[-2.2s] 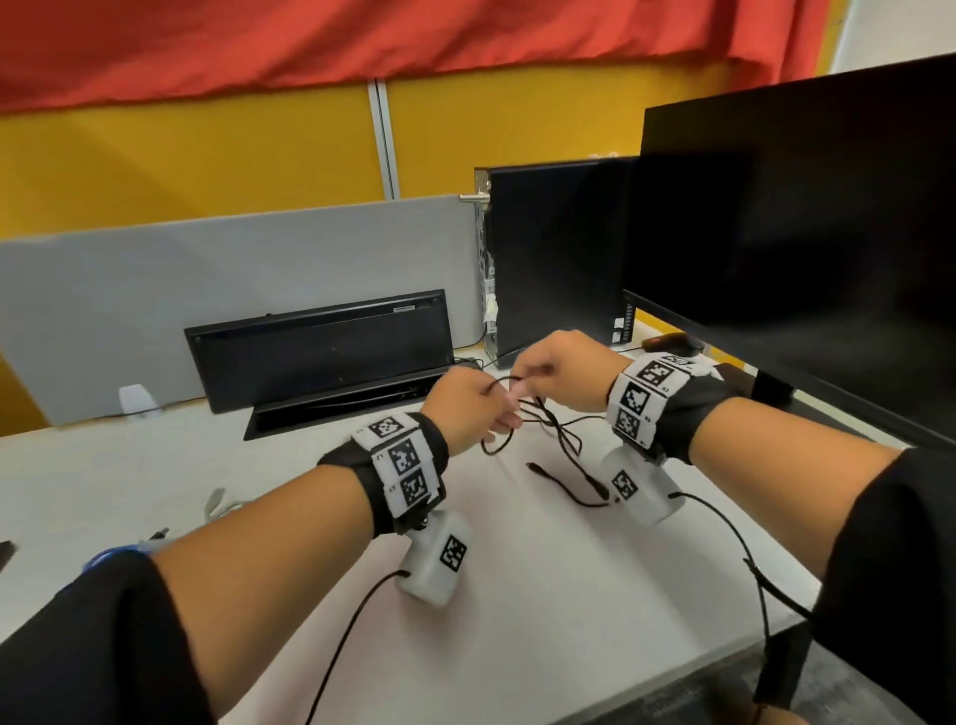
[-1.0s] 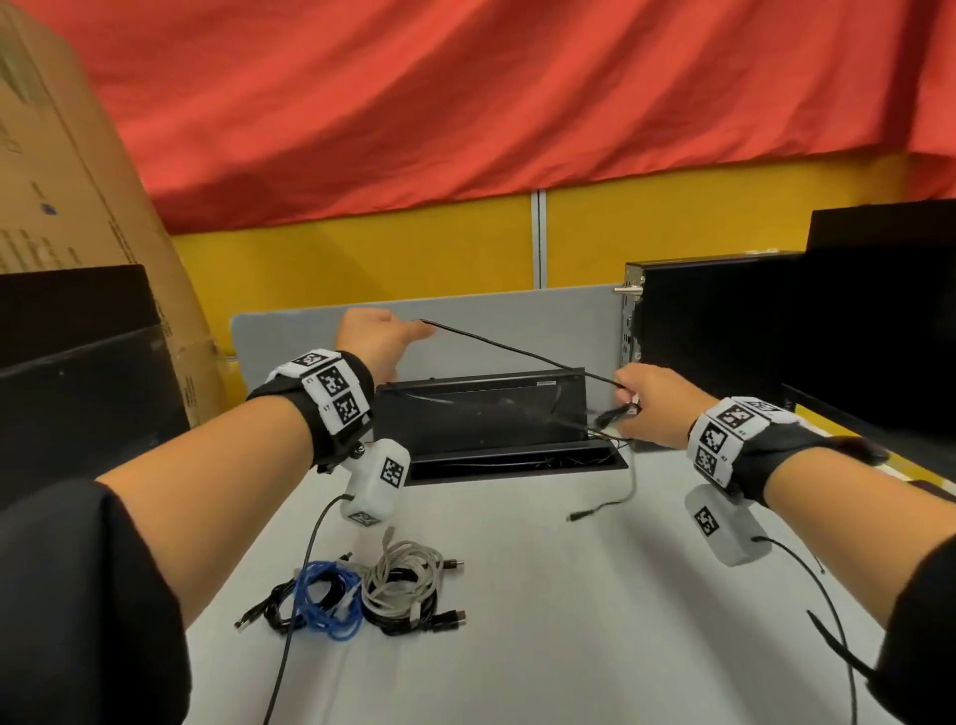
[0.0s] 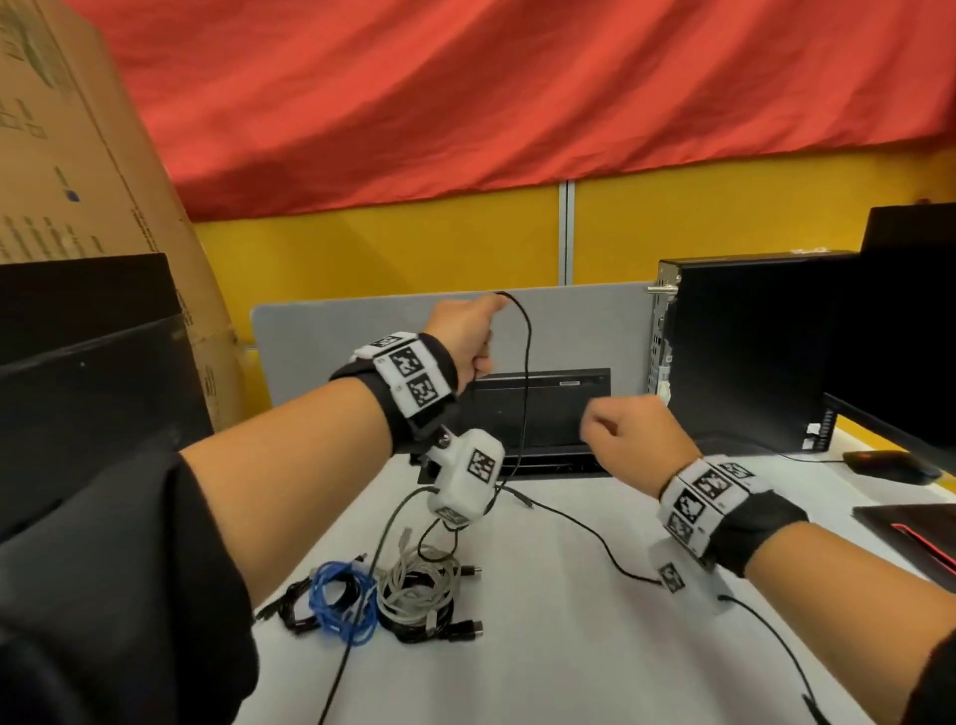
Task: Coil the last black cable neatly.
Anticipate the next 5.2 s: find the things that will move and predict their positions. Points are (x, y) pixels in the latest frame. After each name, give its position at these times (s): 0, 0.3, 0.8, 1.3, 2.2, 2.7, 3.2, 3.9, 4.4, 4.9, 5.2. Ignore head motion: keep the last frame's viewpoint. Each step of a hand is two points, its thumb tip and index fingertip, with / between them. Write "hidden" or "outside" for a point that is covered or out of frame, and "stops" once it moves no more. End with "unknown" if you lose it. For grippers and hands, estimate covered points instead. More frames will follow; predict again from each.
black USB cable: (526, 404) (536, 429) (564, 319) (561, 331) (540, 396) (574, 335) (602, 347) (584, 375) (555, 373) (503, 406) (491, 416)
left hand: (504, 302)/(488, 315) (529, 297)/(528, 306) (512, 327)/(485, 322) (454, 336)/(415, 339) (541, 322)/(523, 332) (496, 326)/(487, 351) (443, 352)/(440, 370) (515, 331)/(526, 346) (529, 367)/(565, 384) (472, 367)/(470, 328) (481, 387)/(481, 342)
right hand: (592, 420)/(587, 443) (524, 392)/(504, 398) (640, 309)/(634, 323) (701, 325)/(720, 353) (548, 335)/(524, 325) (664, 329)/(663, 344) (793, 339)/(811, 361) (596, 349)/(586, 332) (582, 364)/(581, 394) (522, 443)/(549, 480) (513, 439)/(543, 473)

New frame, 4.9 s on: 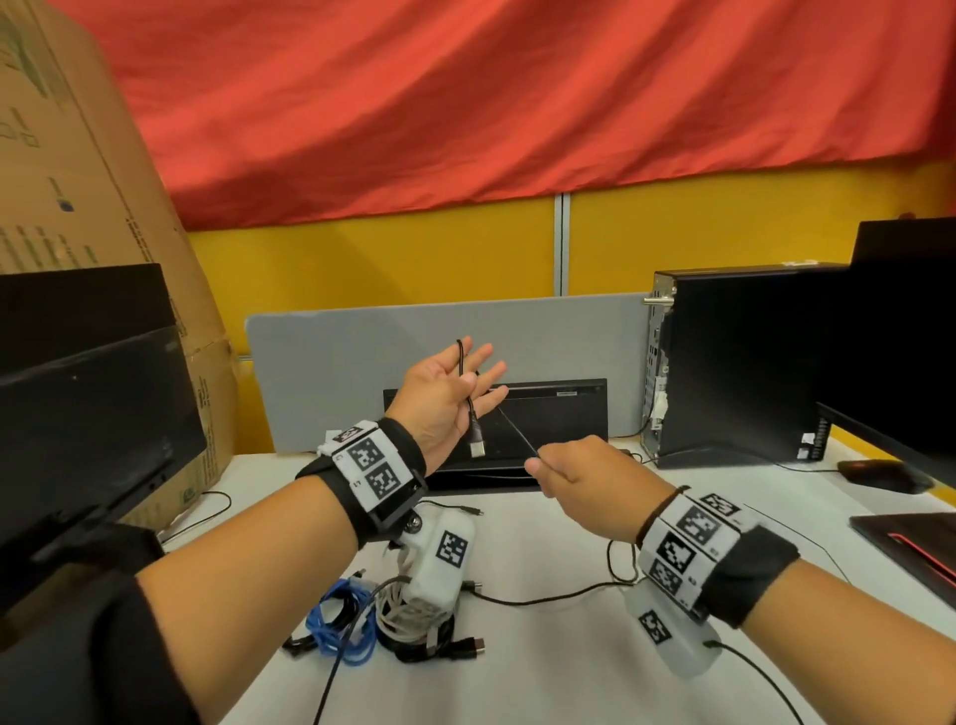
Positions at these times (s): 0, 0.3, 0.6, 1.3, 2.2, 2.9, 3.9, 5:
black USB cable: (505, 419) (492, 429) (503, 424) (506, 419) (453, 428) (504, 451) (472, 440) (454, 426)
left hand: (473, 380)/(471, 341) (482, 399)/(481, 354) (500, 416)/(512, 379) (494, 428)/(525, 427) (440, 392)/(431, 365) (510, 438)/(539, 435) (472, 408)/(457, 371) (456, 397)/(471, 380)
right hand: (524, 457)/(552, 494) (515, 453)/(546, 486) (522, 434)/(527, 459) (533, 396)/(519, 401) (488, 464)/(502, 486) (537, 381)/(533, 385) (517, 486)/(507, 494) (515, 430)/(506, 448)

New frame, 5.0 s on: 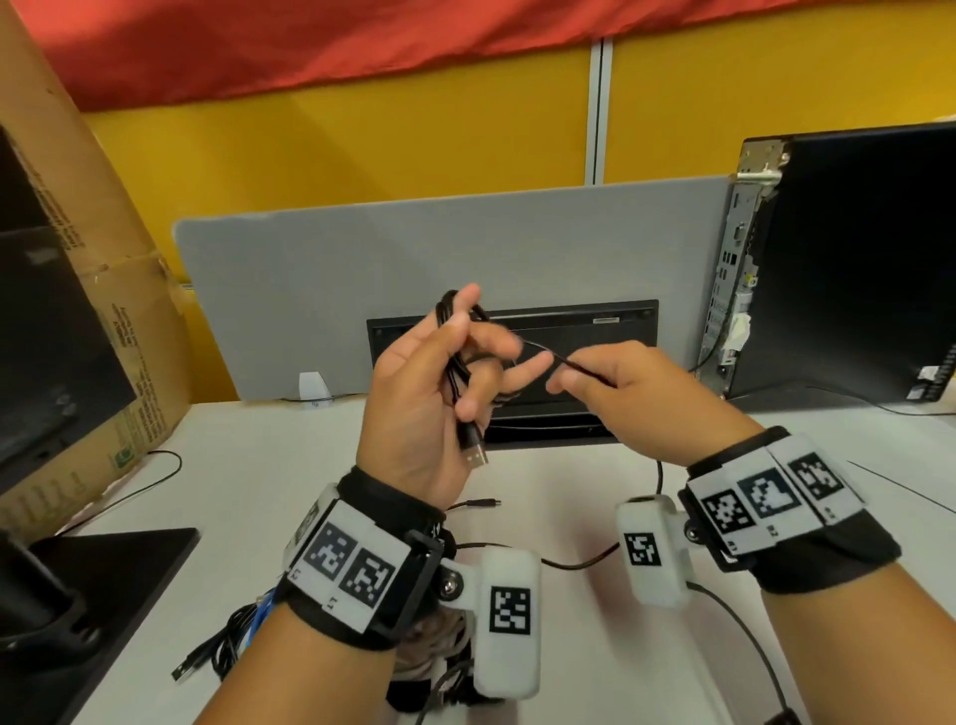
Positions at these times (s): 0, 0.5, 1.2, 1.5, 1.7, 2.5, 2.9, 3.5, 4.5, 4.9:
black USB cable: (463, 366) (450, 361) (544, 368) (530, 354) (469, 371) (531, 358) (539, 417) (531, 400) (533, 418) (522, 399)
left hand: (465, 318)/(488, 293) (446, 323)/(403, 278) (561, 374)/(587, 362) (525, 329)/(582, 317) (479, 316)/(506, 301) (534, 358)/(553, 393) (531, 372)/(520, 425) (488, 339)/(481, 398) (498, 351)/(501, 395) (473, 335)/(488, 383)
right hand: (555, 369)/(542, 398) (548, 409)/(568, 444) (608, 290)/(604, 271) (596, 327)/(562, 301) (544, 398)/(533, 412) (595, 305)/(551, 321) (642, 285)/(573, 258) (539, 349)/(511, 323) (495, 414)/(526, 381) (533, 350)/(542, 381)

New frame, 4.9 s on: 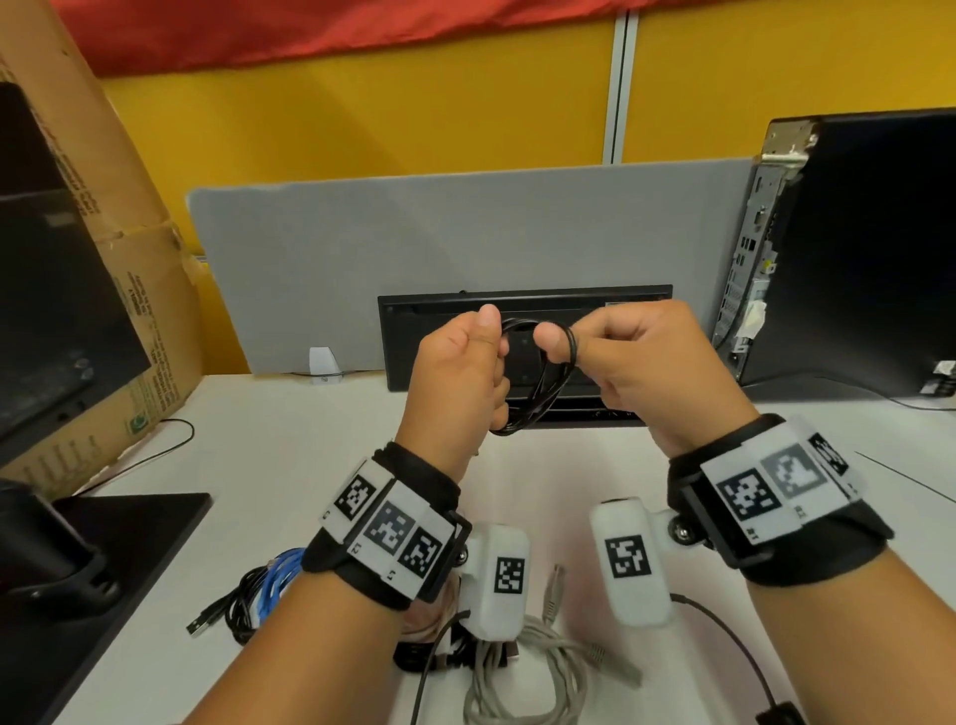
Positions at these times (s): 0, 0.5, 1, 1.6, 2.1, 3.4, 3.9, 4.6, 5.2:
black USB cable: (535, 374) (511, 365) (520, 365) (518, 355) (525, 356) (556, 360) (512, 356) (489, 336) (524, 339)
left hand: (488, 309)/(502, 358) (457, 307)/(469, 355) (465, 300)/(484, 343) (459, 294)/(484, 340) (468, 296)/(495, 342) (501, 299)/(525, 343) (469, 301)/(483, 343) (432, 296)/(461, 328) (460, 310)/(491, 331)
right hand: (549, 324)/(556, 357) (600, 278)/(565, 304) (601, 314)/(589, 321) (527, 339)/(512, 353) (527, 341)/(519, 348) (532, 355)/(545, 265) (557, 361)/(545, 365) (583, 290)/(580, 325) (573, 319)/(553, 325)

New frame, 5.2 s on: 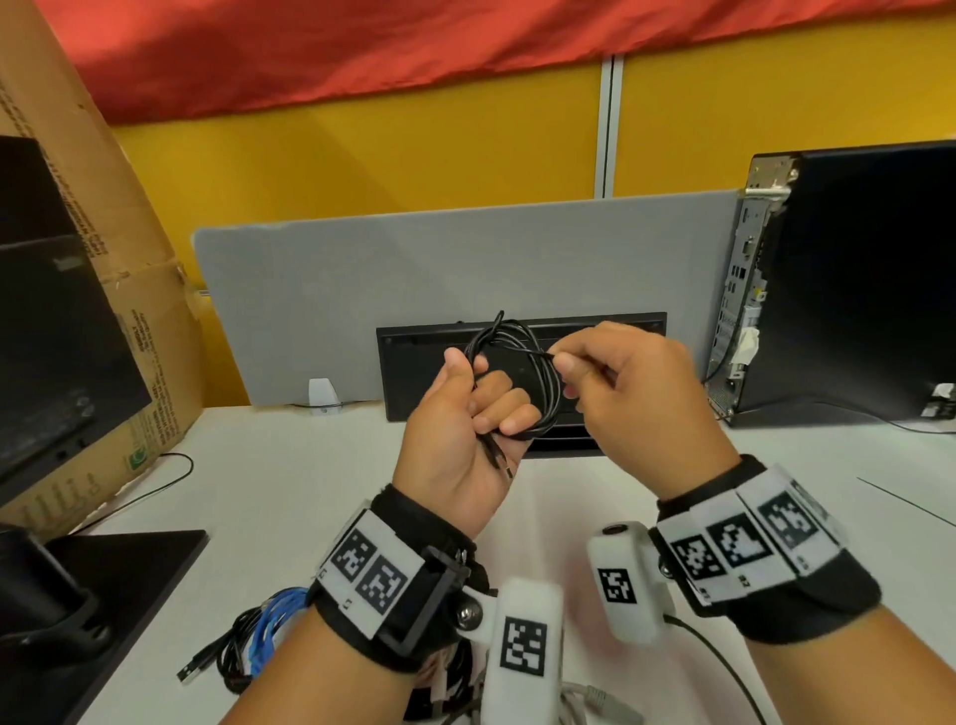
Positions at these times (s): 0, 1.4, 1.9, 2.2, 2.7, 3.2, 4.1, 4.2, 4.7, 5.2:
black USB cable: (515, 374) (517, 376) (485, 370) (498, 365) (514, 413) (526, 415) (557, 433) (553, 436) (546, 444) (566, 398)
left hand: (452, 346)/(482, 367) (460, 341)/(508, 343) (462, 358)/(472, 351) (471, 344)/(504, 333) (512, 363)/(551, 391) (500, 362)/(539, 400) (515, 361)/(526, 411) (514, 356)/(526, 410) (516, 362)/(527, 412) (523, 382)/(547, 394)
right hand: (563, 353)/(544, 359) (502, 405)/(501, 337) (502, 427)/(495, 417) (531, 401)/(517, 395) (506, 396)/(505, 403) (519, 389)/(497, 337) (532, 409)/(522, 368) (531, 407)/(518, 366) (545, 404)/(516, 375) (569, 336)/(547, 329)

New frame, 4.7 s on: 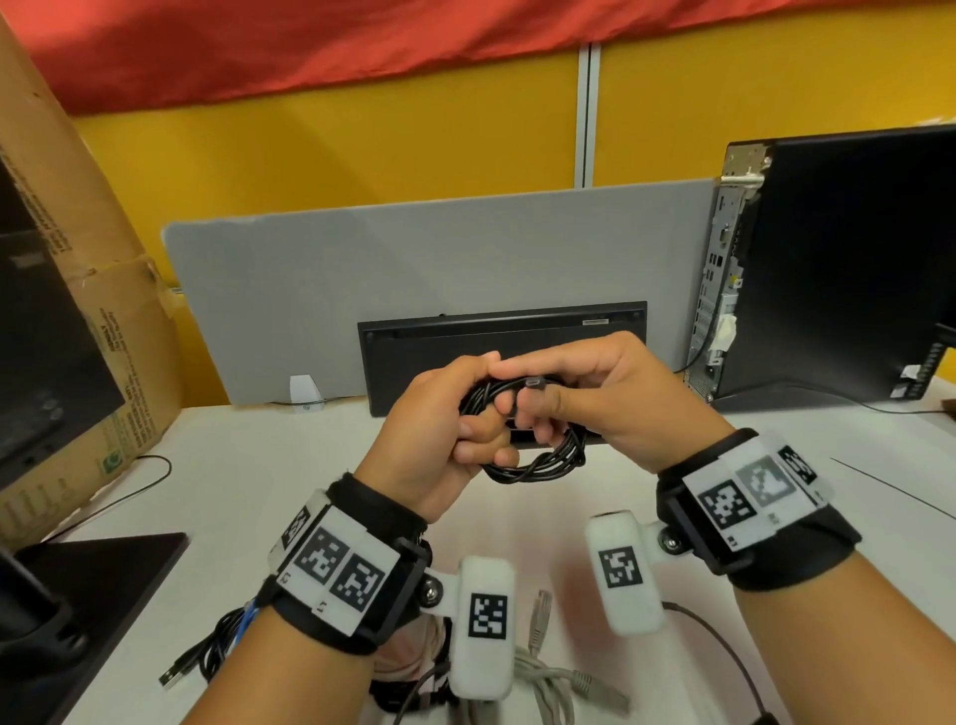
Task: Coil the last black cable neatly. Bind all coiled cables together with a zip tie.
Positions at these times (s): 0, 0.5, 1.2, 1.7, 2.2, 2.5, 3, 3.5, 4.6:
black USB cable: (527, 433) (547, 388) (678, 437) (798, 490) (764, 489) (693, 438) (591, 384) (579, 414) (558, 397)
black zip tie: (895, 486) (895, 486) (895, 486) (895, 486) outside outside (787, 472) (642, 412) (630, 341)
left hand: (497, 353)/(508, 403) (504, 373)/(528, 384) (651, 391)/(671, 420) (775, 439)/(789, 467) (742, 445)/(757, 468) (663, 406)/(682, 432) (547, 364)/(583, 378) (540, 373)/(574, 405) (532, 352)/(561, 345)
right hand: (525, 393)/(497, 366) (549, 325)/(526, 319) (726, 378)/(699, 403) outside (943, 509)/(950, 507) (823, 475)/(842, 486) (686, 454)/(712, 465) (601, 406)/(596, 414) (638, 326)/(612, 323)

